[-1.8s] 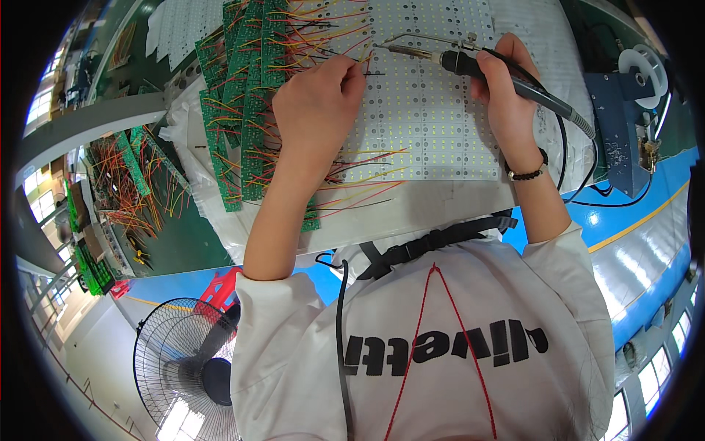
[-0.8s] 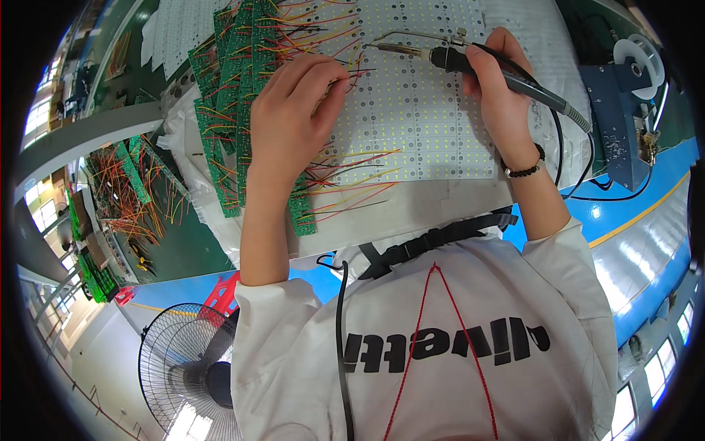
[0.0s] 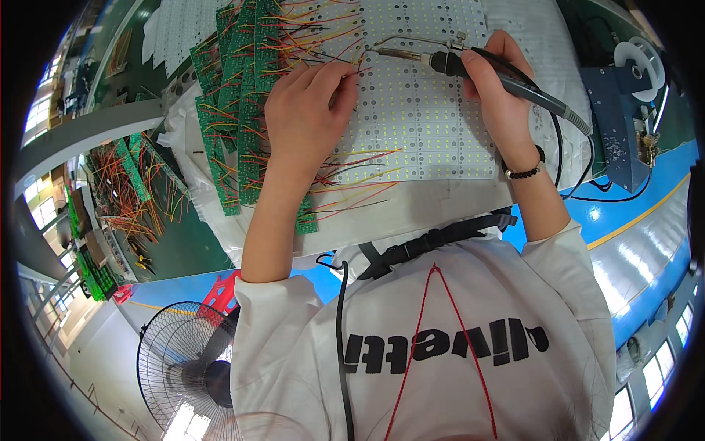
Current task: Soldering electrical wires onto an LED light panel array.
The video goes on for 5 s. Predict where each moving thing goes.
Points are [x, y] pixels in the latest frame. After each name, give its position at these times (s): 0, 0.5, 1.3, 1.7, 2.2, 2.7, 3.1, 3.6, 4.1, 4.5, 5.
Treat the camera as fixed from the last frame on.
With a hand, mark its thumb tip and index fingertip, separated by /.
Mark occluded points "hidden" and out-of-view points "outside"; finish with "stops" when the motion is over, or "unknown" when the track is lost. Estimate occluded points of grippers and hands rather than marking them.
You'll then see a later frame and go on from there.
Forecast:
green circuit board strip with wires: [298, 176] [298, 176] [298, 176] [298, 176] [298, 176] [298, 176] [298, 176] [293, 165] [283, 154] [261, 118] [259, 111]
left hand: [351, 82]/[349, 76] [349, 82]/[346, 74] [348, 84]/[346, 75] [348, 83]/[346, 75] [347, 85]/[347, 75] [343, 88]/[343, 78] [262, 150]/[256, 145] [281, 147]/[272, 147] [268, 138]/[266, 144] [243, 92]/[237, 89] [290, 109]/[295, 93]
right hand: [468, 52]/[485, 71] [473, 59]/[492, 77] [463, 63]/[483, 79] [465, 65]/[482, 78] [464, 65]/[484, 79] [471, 55]/[488, 70] [480, 49]/[492, 69] stops

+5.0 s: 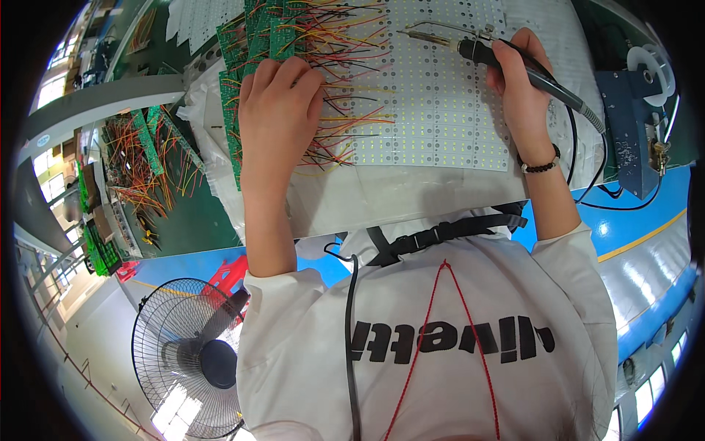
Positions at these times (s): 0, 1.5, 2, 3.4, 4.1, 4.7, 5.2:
soldering iron with solder feed tube: [500, 61] [503, 63] [499, 71] [504, 76] [502, 74] [499, 91] [495, 90]
left hand: [312, 90]/[319, 75] [367, 68]/[364, 59] [373, 73]/[370, 64] unknown
right hand: [497, 41]/[507, 61] [500, 44]/[515, 63] [494, 54]/[506, 71] [501, 60]/[515, 77] [498, 57]/[513, 74] [497, 73]/[514, 89] [490, 73]/[508, 89]

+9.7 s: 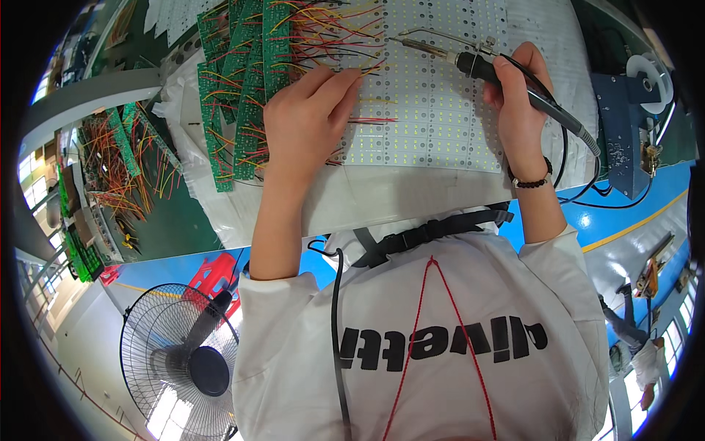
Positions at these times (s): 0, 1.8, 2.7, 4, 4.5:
soldering iron with solder feed tube: [499, 77] [505, 98] [498, 100] stops
right hand: [495, 58]/[507, 75] [503, 81]/[517, 99] [497, 81]/[512, 101] [489, 88]/[507, 106] [493, 87]/[510, 105]

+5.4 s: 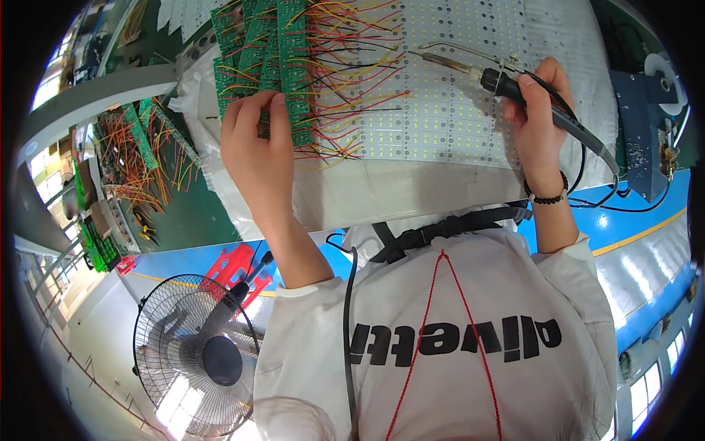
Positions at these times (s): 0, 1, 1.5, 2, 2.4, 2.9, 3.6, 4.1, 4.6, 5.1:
soldering iron with solder feed tube: [521, 94] [524, 93] [521, 92] [521, 92] [521, 93] [521, 93] [513, 119] stops
left hand: [280, 97]/[274, 95] [317, 114]/[315, 97] [309, 103]/[314, 87] [313, 113]/[323, 95] [324, 110]/[332, 94] [353, 107]/[364, 89] [375, 96]/[377, 83] stops
right hand: [522, 74]/[534, 95] [524, 73]/[534, 94] [523, 74]/[536, 94] [521, 74]/[532, 93] [522, 74]/[532, 93] [520, 73]/[532, 92] [512, 100]/[534, 115] stops

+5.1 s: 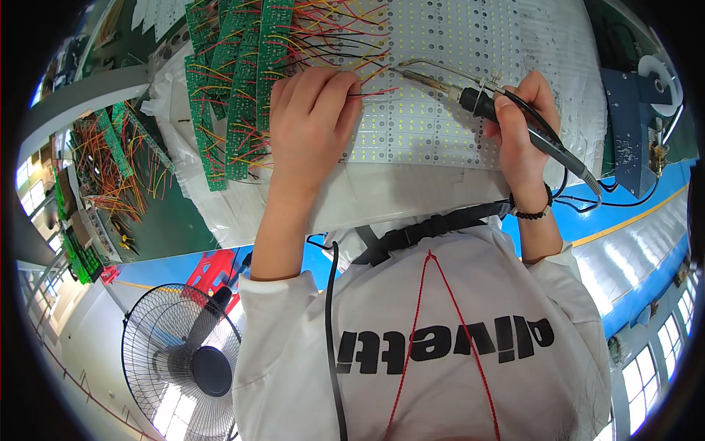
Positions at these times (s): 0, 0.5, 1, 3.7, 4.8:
right hand: [500, 96]/[518, 112] [499, 95]/[521, 113] [498, 97]/[518, 113] [495, 113]/[519, 128] [497, 113]/[520, 127]

